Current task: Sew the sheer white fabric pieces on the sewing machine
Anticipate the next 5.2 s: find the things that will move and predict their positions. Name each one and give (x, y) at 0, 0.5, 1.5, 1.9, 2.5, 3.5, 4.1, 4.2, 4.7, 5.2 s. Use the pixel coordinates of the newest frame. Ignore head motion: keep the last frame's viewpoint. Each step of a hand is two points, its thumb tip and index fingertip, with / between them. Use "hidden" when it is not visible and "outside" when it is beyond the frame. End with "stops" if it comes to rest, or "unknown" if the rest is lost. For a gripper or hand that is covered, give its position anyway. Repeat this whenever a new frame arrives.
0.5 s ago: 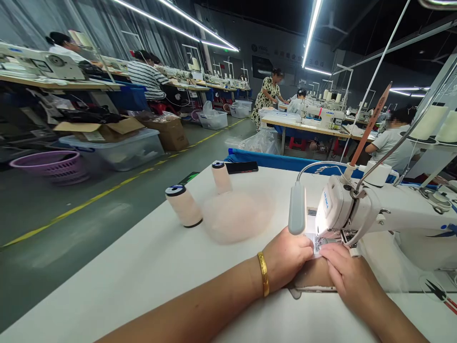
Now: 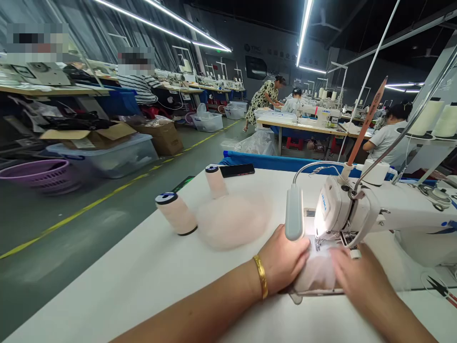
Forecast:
sheer white fabric piece: (317, 267) (324, 267) (319, 269) (319, 267) (318, 258) (307, 248) (258, 290) (247, 301) (230, 238) (244, 224)
left hand: (305, 252)/(303, 257) (311, 279)/(314, 278) (311, 274)/(316, 274) (312, 272)/(317, 278) (310, 262)/(315, 270) (318, 219)/(314, 216) (261, 254)/(270, 250) (255, 272)/(267, 267) (203, 217)/(222, 221) (231, 205)/(242, 202)
right hand: (341, 261)/(336, 268) (343, 267)/(332, 271) (337, 272)/(321, 277) (339, 270)/(320, 268) (338, 273)/(320, 274) (338, 263)/(319, 256) (295, 287)/(280, 262) (280, 282)/(275, 239) unknown

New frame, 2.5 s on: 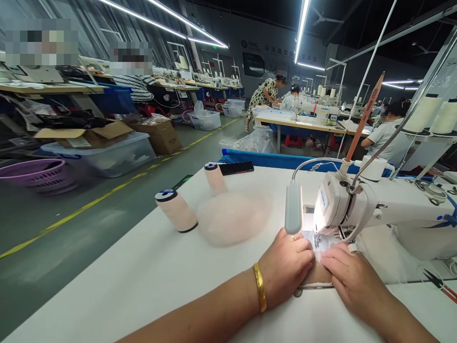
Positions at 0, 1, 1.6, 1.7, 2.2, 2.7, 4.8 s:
sheer white fabric piece: (317, 253) (306, 245) (259, 284) (248, 294) (230, 235) (243, 222) hidden
left hand: (309, 258)/(314, 265) (317, 216)/(313, 213) (261, 249)/(269, 245) (256, 267)/(267, 262) (203, 214)/(222, 218) (231, 202)/(241, 199) unknown
right hand: (337, 267)/(319, 269) (336, 258)/(318, 252) (294, 281)/(279, 256) (280, 276)/(275, 235) unknown

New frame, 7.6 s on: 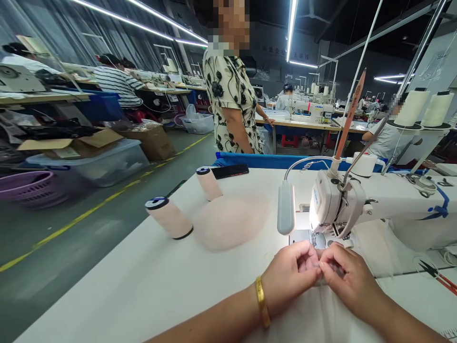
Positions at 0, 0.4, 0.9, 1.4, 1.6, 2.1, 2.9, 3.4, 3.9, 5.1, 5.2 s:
sheer white fabric piece: (320, 299) (319, 292) (322, 292) (322, 282) (322, 281) (321, 281) (317, 252) (315, 248) (316, 252) (319, 258) (317, 256)
left hand: (322, 273)/(313, 272) (311, 260)/(309, 267) (311, 262)/(316, 273) (312, 261)/(316, 266) (312, 259)/(316, 262) (310, 259)/(316, 260) (305, 262)/(310, 261) (312, 254)/(313, 259) (318, 259)/(308, 269) (312, 256)/(316, 264) (309, 253)/(317, 261)
right hand: (324, 263)/(325, 275) (322, 257)/(323, 266) (322, 251)/(322, 257) (329, 254)/(317, 254) (330, 252)/(316, 250) (330, 251)/(316, 250) (329, 253)/(324, 265) (330, 248)/(328, 263) (330, 250)/(331, 267) (320, 274)/(319, 265) (323, 265)/(319, 259)

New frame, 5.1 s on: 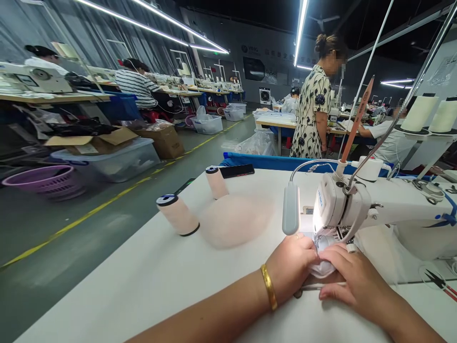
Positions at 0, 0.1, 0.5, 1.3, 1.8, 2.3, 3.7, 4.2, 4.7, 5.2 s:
sheer white fabric piece: (321, 261) (320, 259) (320, 256) (319, 260) (318, 257) (318, 257) (312, 257) (319, 268) (319, 264) (318, 262)
left hand: (314, 258)/(318, 267) (311, 255)/(319, 264) (310, 257)/(318, 266) (308, 263)/(315, 272) (306, 267)/(312, 273) (305, 270)/(308, 278) (315, 277)/(300, 267) (312, 270)/(311, 277) (313, 263)/(314, 270) (310, 280)/(314, 293)
right hand: (322, 277)/(321, 268) (325, 268)/(321, 262) (334, 260)/(325, 267) (341, 270)/(326, 275) (339, 269)/(320, 271) (339, 267)/(319, 267) (333, 268)/(314, 258) (336, 273)/(323, 280) (337, 267)/(323, 272) (335, 277)/(323, 286)

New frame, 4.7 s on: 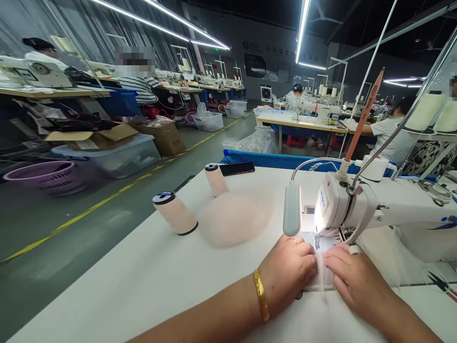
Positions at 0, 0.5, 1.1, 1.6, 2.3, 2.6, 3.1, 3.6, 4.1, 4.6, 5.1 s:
sheer white fabric piece: (320, 265) (319, 263) (318, 253) (316, 243) (297, 268) (294, 281) (304, 278) (309, 276) (311, 281) (314, 281) (315, 286)
left hand: (314, 263)/(314, 271) (310, 281)/(314, 294) (308, 270)/(315, 275) (312, 250)/(314, 256) (299, 237)/(304, 243) (285, 274)/(284, 273) (291, 265)/(293, 261) (305, 263)/(304, 253) (319, 268)/(306, 279) (322, 268)/(313, 281) (326, 267)/(306, 285)
right hand: (338, 268)/(324, 273) (337, 279)/(323, 287) (336, 269)/(321, 271) (339, 260)/(321, 246) (312, 279)/(300, 277) (309, 302)/(301, 323) (331, 294)/(324, 301) (318, 272)/(325, 281) (319, 266)/(322, 274) (313, 282)/(317, 270) (323, 264)/(321, 270)

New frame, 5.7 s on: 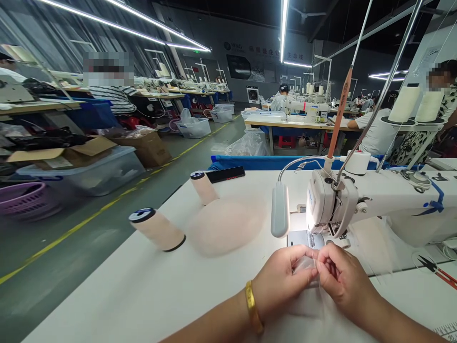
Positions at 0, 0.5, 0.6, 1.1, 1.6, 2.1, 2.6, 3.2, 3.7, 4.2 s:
left hand: (317, 271)/(321, 268) (318, 272)/(316, 272) (317, 274)/(308, 277) (321, 274)/(316, 274) (319, 273)/(313, 261) (316, 273)/(306, 273) (318, 274)/(312, 266) (318, 275)/(307, 273) stops

